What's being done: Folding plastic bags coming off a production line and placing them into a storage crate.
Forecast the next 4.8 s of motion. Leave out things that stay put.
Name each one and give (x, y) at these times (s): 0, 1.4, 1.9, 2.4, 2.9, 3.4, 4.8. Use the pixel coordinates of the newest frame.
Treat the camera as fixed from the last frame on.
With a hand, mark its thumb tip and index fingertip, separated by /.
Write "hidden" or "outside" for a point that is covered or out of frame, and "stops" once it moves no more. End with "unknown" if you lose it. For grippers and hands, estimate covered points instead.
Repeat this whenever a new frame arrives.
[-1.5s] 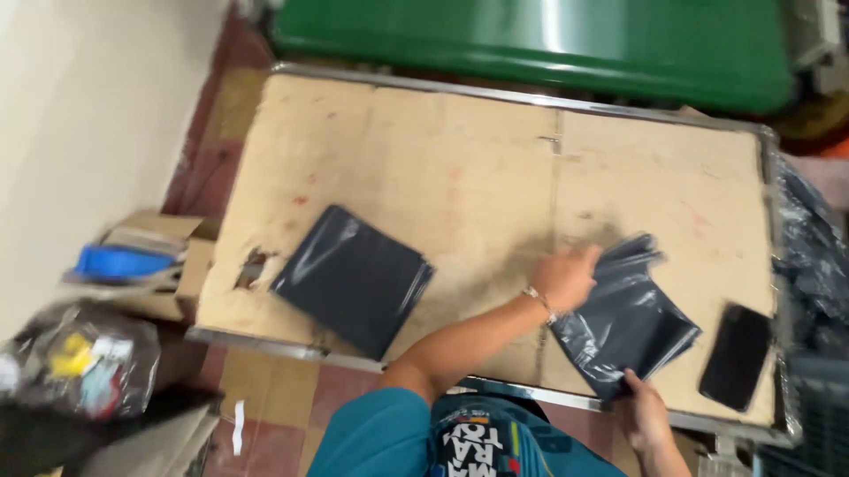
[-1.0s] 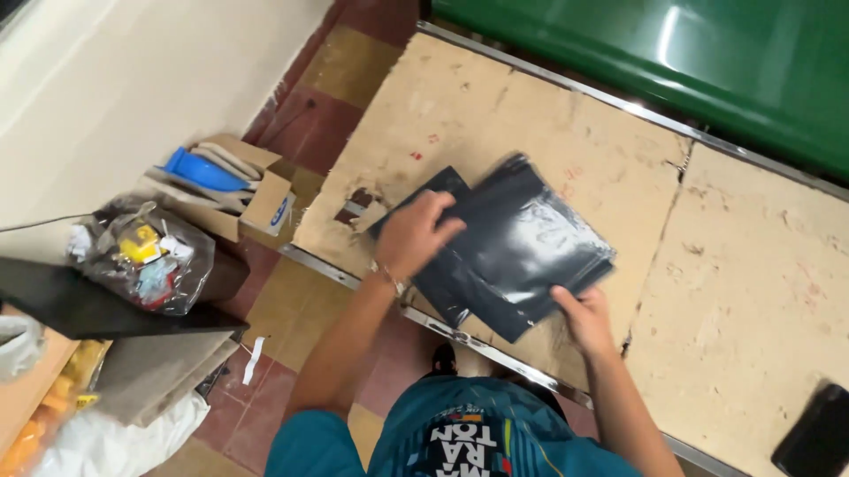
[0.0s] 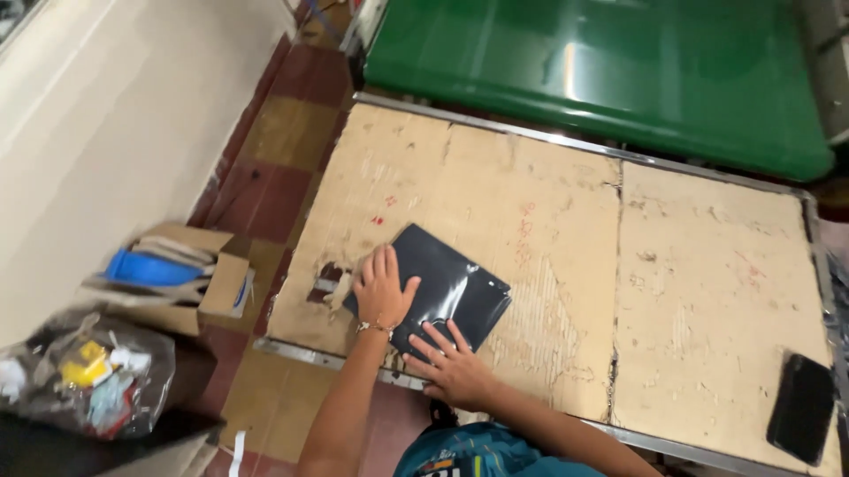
folded black plastic bags: (438, 291) outside outside outside outside outside hidden
left hand: (416, 275)/(388, 246) outside outside outside outside outside (474, 280)/(470, 285)
right hand: (422, 392)/(403, 357) outside outside outside outside outside (654, 341)/(669, 327)

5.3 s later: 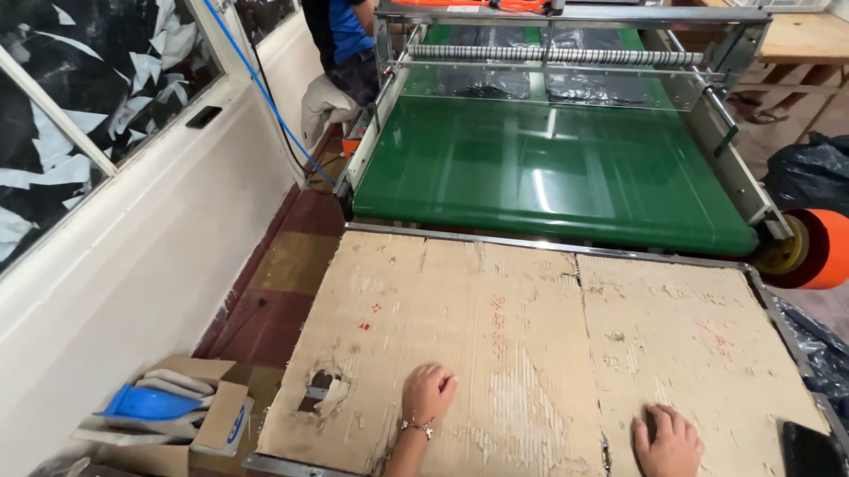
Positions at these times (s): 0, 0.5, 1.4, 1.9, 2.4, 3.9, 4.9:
black plastic bag sheets: (483, 69) (483, 69) (483, 69) (502, 134) (466, 247) (459, 334) (470, 328)
black plastic bag sheets: (597, 72) (597, 72) (597, 72) (645, 126) (642, 264) (650, 296) (650, 296)
left hand: (454, 376)/(446, 387) (455, 378)/(447, 387) (467, 259)/(470, 268) (428, 231)/(442, 239) (406, 345)/(402, 338) (370, 429)/(359, 437) (440, 378)/(425, 362)
right hand: (637, 420)/(650, 402) (637, 420)/(650, 405) (634, 292)/(627, 292) (630, 248)/(616, 257) (550, 415)/(575, 378) (564, 423)/(569, 405) (507, 404)/(497, 379)

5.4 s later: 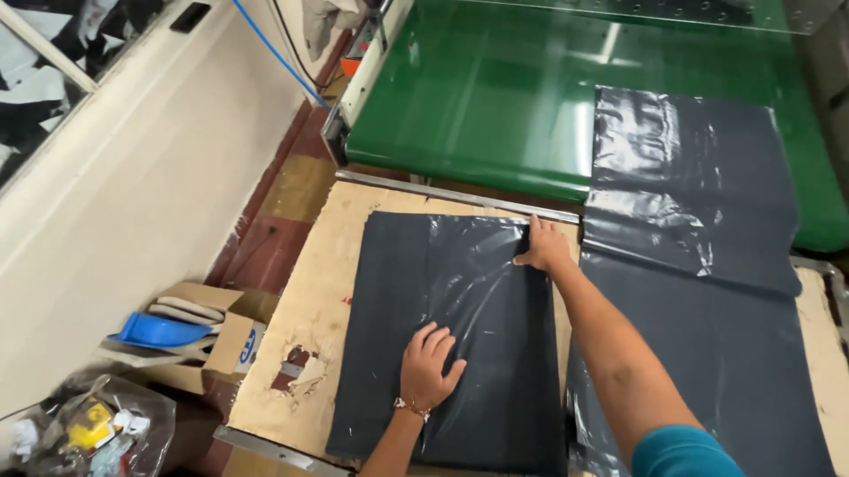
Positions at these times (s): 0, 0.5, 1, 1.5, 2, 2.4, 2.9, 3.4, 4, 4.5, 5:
black plastic bag sheets: (454, 331) (458, 365) (447, 388) (443, 395) (438, 427) (467, 388) (418, 383) stops
black plastic bag sheets: (692, 285) (692, 285) (692, 285) (692, 285) (692, 285) (692, 285) (679, 294) (677, 277) (688, 276) (680, 418) (652, 376)
left hand: (465, 359)/(454, 339) (362, 295)/(408, 300) (387, 324)/(368, 307) (410, 441)/(391, 378) (431, 465)/(426, 466) (411, 370)/(400, 366) (482, 384)/(489, 363) (585, 418)/(603, 399) (568, 408)/(605, 376) outside (568, 286)/(569, 296)
right hand: (515, 264)/(531, 222) (539, 330)/(536, 320) (519, 430)/(515, 393) (496, 352)/(513, 318) outside (504, 437)/(500, 433) (746, 429)/(788, 425) (771, 416)/(820, 423) outside outside outside

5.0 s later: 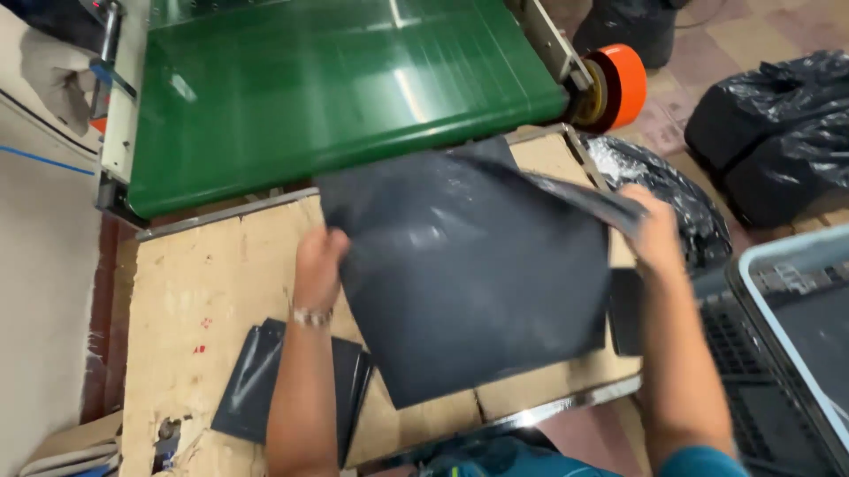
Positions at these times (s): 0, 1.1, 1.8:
black plastic bag sheets: (471, 272) (462, 256) (475, 299)
left hand: (343, 236)/(351, 244) (481, 268)/(468, 244) (388, 304)/(369, 290)
right hand: (596, 211)/(605, 202) (492, 170)/(503, 155) (585, 293)/(566, 279)

